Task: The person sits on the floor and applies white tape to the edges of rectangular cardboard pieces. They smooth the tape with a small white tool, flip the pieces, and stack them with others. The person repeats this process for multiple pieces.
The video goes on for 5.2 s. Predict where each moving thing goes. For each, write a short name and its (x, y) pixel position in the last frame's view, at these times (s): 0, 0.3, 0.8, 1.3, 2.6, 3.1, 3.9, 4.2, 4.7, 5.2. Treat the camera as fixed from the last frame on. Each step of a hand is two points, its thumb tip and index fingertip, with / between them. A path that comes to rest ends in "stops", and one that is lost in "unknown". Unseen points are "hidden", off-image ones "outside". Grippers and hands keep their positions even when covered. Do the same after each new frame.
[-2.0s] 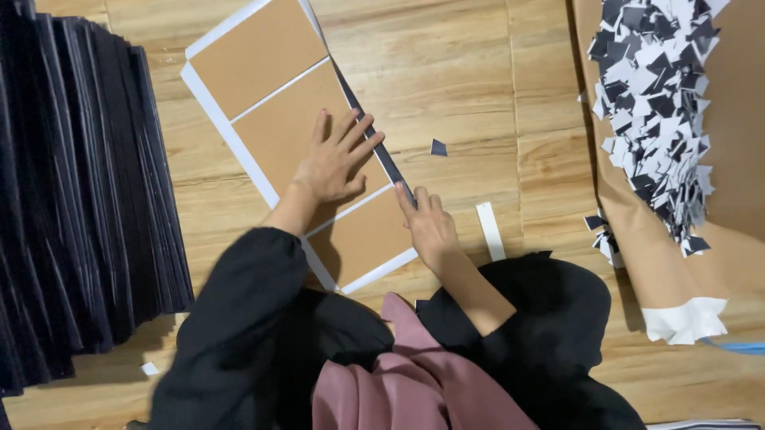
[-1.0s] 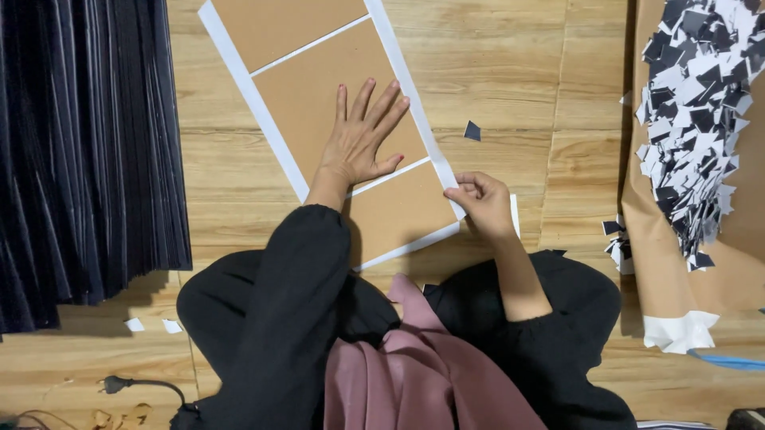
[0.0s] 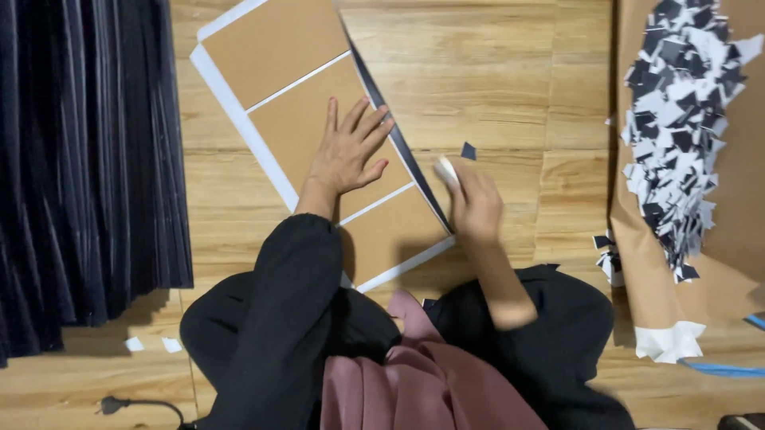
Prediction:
small white smoothing tool: (451, 178) (418, 195) (431, 209) (394, 144) (359, 129) (334, 63) (337, 41) outside outside (393, 158)
left hand: (386, 161)/(395, 122) (370, 150)/(388, 125) (370, 148)/(383, 126) (366, 141)/(379, 123) (352, 74)/(362, 35) (320, 64)/(330, 25) (298, 62)/outside (301, 59)/(313, 19) (310, 59)/(316, 37) (329, 77)/(320, 38)
right hand: (445, 179)/(450, 170) (426, 197)/(420, 192) (436, 209)/(437, 210) (400, 158)/(403, 154) (367, 139)/(369, 138) (346, 73)/(349, 66) (358, 52)/(355, 51) outside (333, 20)/(336, 14) (407, 165)/(406, 165)

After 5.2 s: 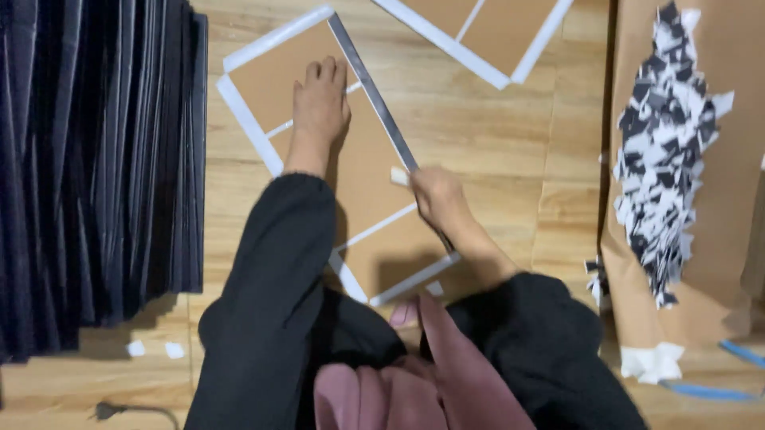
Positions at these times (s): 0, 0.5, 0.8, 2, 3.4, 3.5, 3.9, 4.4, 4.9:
three-panel cardboard piece with folded edging: (342, 161) (345, 158) (349, 160) (359, 178) (344, 173) (342, 167) (333, 170) stops
small white smoothing tool: (405, 179) (391, 113) (423, 220) (458, 222) (428, 230) (425, 255) (394, 188) (401, 146) (351, 134)
left hand: (348, 100)/(343, 64) (365, 179)/(343, 106) (358, 154)/(354, 104) (323, 156)/(253, 108) (372, 168)/(393, 144) (369, 166)/(390, 141) (359, 164)/(378, 126) (353, 138)/(362, 93) (335, 112)/(347, 81)
right hand: (417, 186)/(416, 185) (399, 123)/(399, 126) (429, 219)/(429, 215) (438, 241)/(450, 225) (436, 251)/(433, 238) (437, 263)/(434, 252) (405, 187)/(409, 192) (400, 153)/(401, 153) (370, 127)/(370, 136)

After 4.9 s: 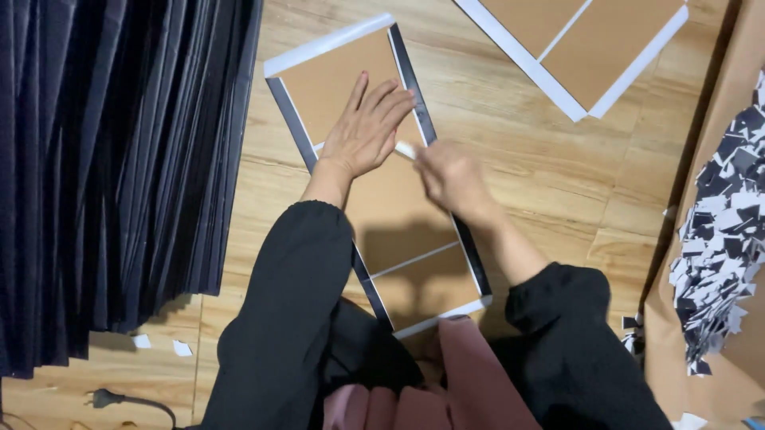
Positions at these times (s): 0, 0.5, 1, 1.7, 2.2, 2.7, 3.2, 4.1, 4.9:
three-panel cardboard piece with folded edging: (380, 185) (375, 184) (379, 183) (377, 196) (399, 222) (405, 173) (372, 208) (374, 214) (371, 214)
small white smoothing tool: (410, 153) (399, 69) (392, 44) (520, 287) (487, 298) (520, 283) (516, 233) (517, 197) (496, 205)
left hand: (393, 123)/(414, 92) (385, 125)/(407, 102) (386, 127)/(394, 110) (395, 243)/(445, 204) (405, 249)/(460, 226) (469, 210)/(459, 169) (452, 202)/(481, 139) (486, 249)/(503, 220) (483, 249)/(506, 196)
right hand: (433, 150)/(431, 159) (404, 87)/(408, 82) (404, 72)/(404, 63) (495, 286)/(504, 276) (465, 319)/(486, 293) (482, 288)/(491, 282) (499, 243)/(516, 233) (515, 214)/(521, 202) (498, 232)/(495, 217)

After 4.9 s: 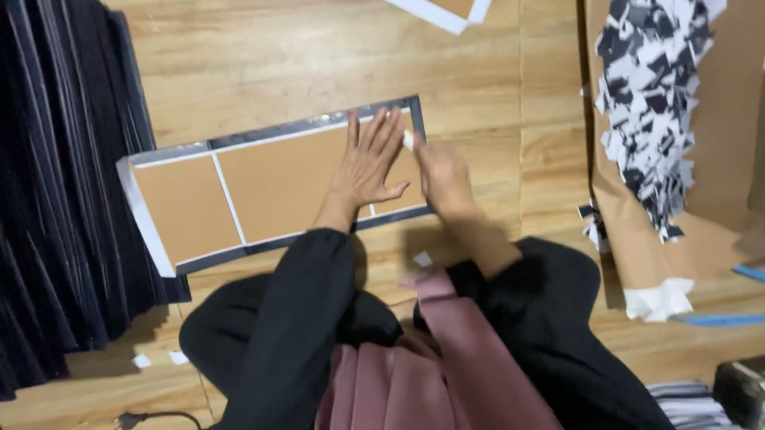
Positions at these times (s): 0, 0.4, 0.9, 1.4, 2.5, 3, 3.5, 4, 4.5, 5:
three-panel cardboard piece with folded edging: (290, 185) (297, 187) (375, 119) (324, 184) (317, 184) (316, 184) (313, 185) (312, 174) (319, 187) (324, 199)
small white smoothing tool: (412, 143) (495, 229) (552, 235) (466, 186) (445, 118) (452, 222) (437, 171) (434, 136) (458, 214) (521, 234)
left hand: (410, 187)/(409, 130) (434, 168)/(440, 165) (330, 15)/outside (287, 186)/(240, 146) (433, 179)/(439, 139) (429, 169)/(442, 136) (419, 168)/(427, 116) (410, 164)/(417, 108) (415, 159)/(412, 103) (289, 213)/(268, 160)
right hand: (422, 168)/(416, 155) (491, 226)/(504, 208) (587, 207)/(521, 204) (440, 198)/(459, 178) (446, 134)/(447, 123) (448, 226)/(453, 216) (449, 182)/(438, 173) (436, 147)/(433, 139) (465, 214)/(467, 202) (403, 195)/(394, 139)

